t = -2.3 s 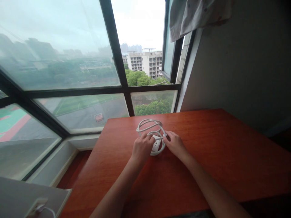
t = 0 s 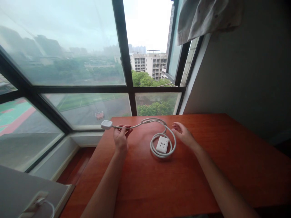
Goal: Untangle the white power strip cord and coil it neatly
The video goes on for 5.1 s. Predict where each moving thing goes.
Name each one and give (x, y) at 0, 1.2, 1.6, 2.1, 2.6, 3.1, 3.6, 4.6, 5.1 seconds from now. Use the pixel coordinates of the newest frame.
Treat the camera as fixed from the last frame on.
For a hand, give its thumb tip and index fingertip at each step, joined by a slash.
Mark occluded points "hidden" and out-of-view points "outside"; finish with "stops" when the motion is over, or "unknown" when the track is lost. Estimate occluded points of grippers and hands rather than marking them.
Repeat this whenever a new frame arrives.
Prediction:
white power strip with cord and plug: (162, 145) (160, 149) (159, 150) (159, 153) (155, 155) (153, 154) (152, 153) (151, 151) (153, 138)
left hand: (126, 126)/(123, 127) (152, 141)/(152, 138) (148, 136)/(146, 139) (148, 132)/(148, 136) (146, 128)/(150, 132) (151, 131)/(150, 134) (147, 131)/(145, 134) (151, 132)/(151, 126) (164, 150)/(172, 145)
right hand: (172, 130)/(173, 124) (155, 120)/(154, 123) (154, 124)/(153, 125) (155, 126)/(153, 128) (152, 136)/(147, 135) (150, 125)/(151, 130) (180, 104)/(179, 108) (193, 108)/(194, 107) unknown

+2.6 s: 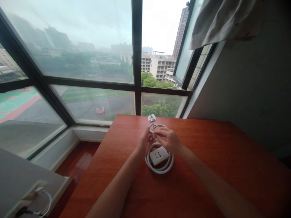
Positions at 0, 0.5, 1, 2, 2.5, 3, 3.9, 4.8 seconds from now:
white power strip with cord and plug: (159, 156) (158, 155) (156, 154) (155, 151) (159, 139) (165, 136) stops
left hand: (152, 128)/(155, 133) (157, 132)/(155, 134) (153, 131)/(150, 134) (157, 133)/(157, 127) (169, 152)/(178, 148) (138, 125)/(138, 124) (131, 127)/(130, 125) (132, 126)/(132, 125)
right hand: (158, 136)/(152, 135) (156, 126)/(156, 131) (189, 107)/(187, 112) (200, 112)/(201, 112) unknown

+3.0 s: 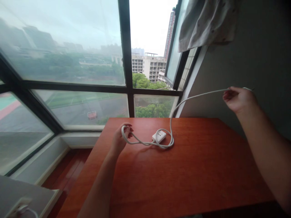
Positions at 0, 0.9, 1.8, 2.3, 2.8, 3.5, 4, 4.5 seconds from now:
left hand: (131, 128)/(132, 127) (124, 130)/(124, 129) (125, 130)/(125, 128) (122, 129)/(122, 128) (120, 129)/(120, 127) (113, 132)/(113, 127) (140, 135)/(143, 131) (152, 142)/(151, 136)
right hand: (232, 88)/(232, 88) (190, 137)/(188, 132) (160, 150)/(161, 147) (190, 106)/(189, 107) (204, 123)/(203, 125) (165, 136)/(164, 128) (149, 145)/(155, 134) (159, 137)/(158, 128)

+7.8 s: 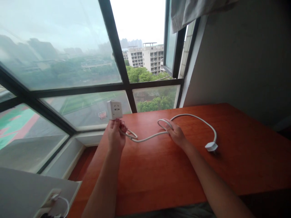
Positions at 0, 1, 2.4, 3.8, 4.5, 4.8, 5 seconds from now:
white power strip with cord and plug: (115, 110) (109, 117) (137, 121) stops
left hand: (120, 119)/(120, 122) (117, 117)/(118, 118) (140, 125)/(141, 121) (158, 135)/(155, 129) (158, 135)/(157, 127) stops
right hand: (167, 125)/(163, 120) (157, 147)/(150, 136) (178, 123)/(176, 119) (218, 132)/(224, 133) (190, 135)/(187, 135) (176, 133)/(176, 133) (169, 134)/(169, 135)

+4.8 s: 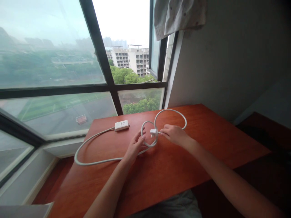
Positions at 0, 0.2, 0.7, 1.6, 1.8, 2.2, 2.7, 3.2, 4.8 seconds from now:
left hand: (146, 136)/(144, 128) (146, 136)/(144, 127) (139, 131)/(139, 127) (139, 132)/(139, 126) (139, 133)/(139, 125) (136, 131)/(136, 123) (132, 129)/(131, 123) (129, 130)/(129, 127) (136, 126)/(139, 132)
right hand: (162, 133)/(161, 133) (155, 135)/(155, 135) (154, 142)/(150, 141) (146, 138)/(145, 132) (145, 133)/(144, 137) (174, 133)/(176, 136) (211, 131)/(214, 135) (225, 125)/(230, 136) (196, 131)/(200, 136)

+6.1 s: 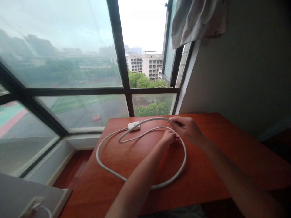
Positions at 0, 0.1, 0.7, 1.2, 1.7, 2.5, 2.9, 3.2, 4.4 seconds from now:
right hand: (170, 124)/(168, 124) (174, 122)/(171, 122) (183, 126)/(180, 123) (161, 141)/(158, 141) (169, 135)/(167, 130) (167, 132)/(165, 128) (169, 129)/(164, 127) (170, 132)/(167, 131) (172, 136)/(172, 131)

